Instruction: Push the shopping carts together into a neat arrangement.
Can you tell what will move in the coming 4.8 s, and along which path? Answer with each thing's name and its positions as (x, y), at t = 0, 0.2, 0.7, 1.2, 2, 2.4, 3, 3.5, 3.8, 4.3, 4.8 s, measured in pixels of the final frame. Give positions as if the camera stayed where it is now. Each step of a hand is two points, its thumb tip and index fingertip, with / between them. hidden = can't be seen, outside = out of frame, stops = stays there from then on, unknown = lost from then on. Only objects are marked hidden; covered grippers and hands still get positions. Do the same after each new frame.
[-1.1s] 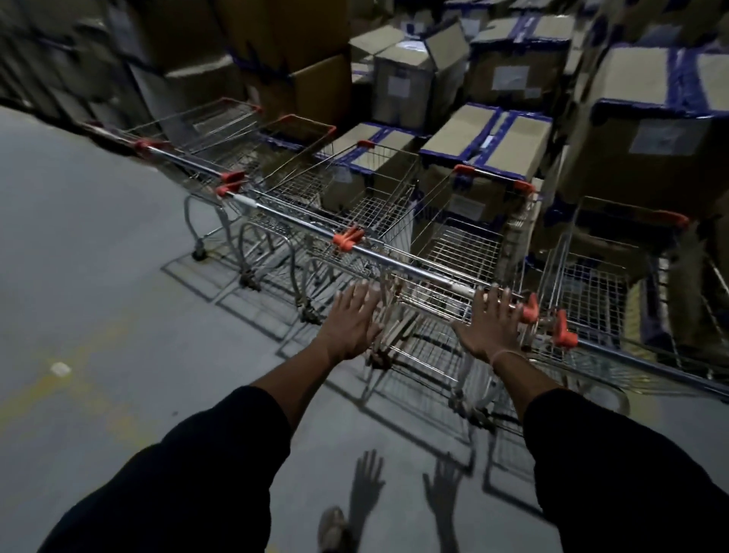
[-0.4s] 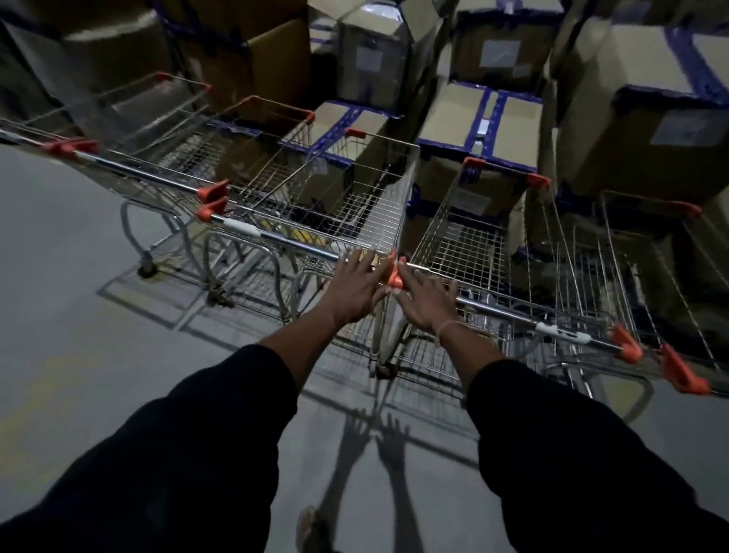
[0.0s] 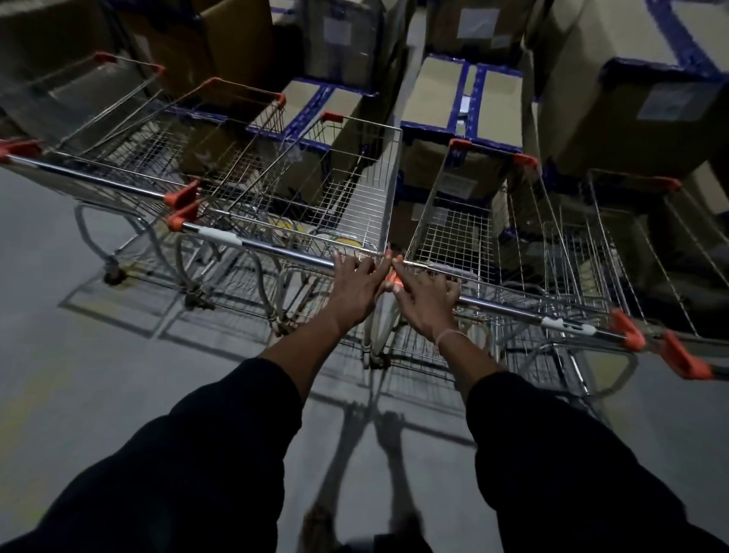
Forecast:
wire shopping cart with orange corners: (91, 148) (91, 148) (91, 148) (91, 148) (91, 148) (91, 148) (91, 148) (91, 148) (91, 148) (87, 144) (73, 140)
wire shopping cart with orange corners: (319, 208) (322, 208) (323, 209) (323, 209) (334, 208) (344, 212) (354, 214) (367, 216) stops
wire shopping cart with orange corners: (484, 245) (485, 245) (501, 251) stops
left hand: (387, 284)/(388, 253) (389, 283)/(390, 253) (337, 274)/(332, 250) (202, 226)/(207, 206) (152, 215)/(173, 191) (166, 219)/(176, 190) (163, 215)/(175, 189) (91, 181)/(110, 161) (6, 160)/(32, 146) outside outside/(2, 152)
right hand: (396, 284)/(397, 260) (397, 284)/(399, 258) (340, 276)/(348, 250) (208, 237)/(227, 210) (167, 226)/(184, 192) (172, 229)/(190, 194) (169, 229)/(189, 192) (91, 191)/(125, 155) outside/(42, 148) outside/(4, 147) (20, 182)/(55, 161)

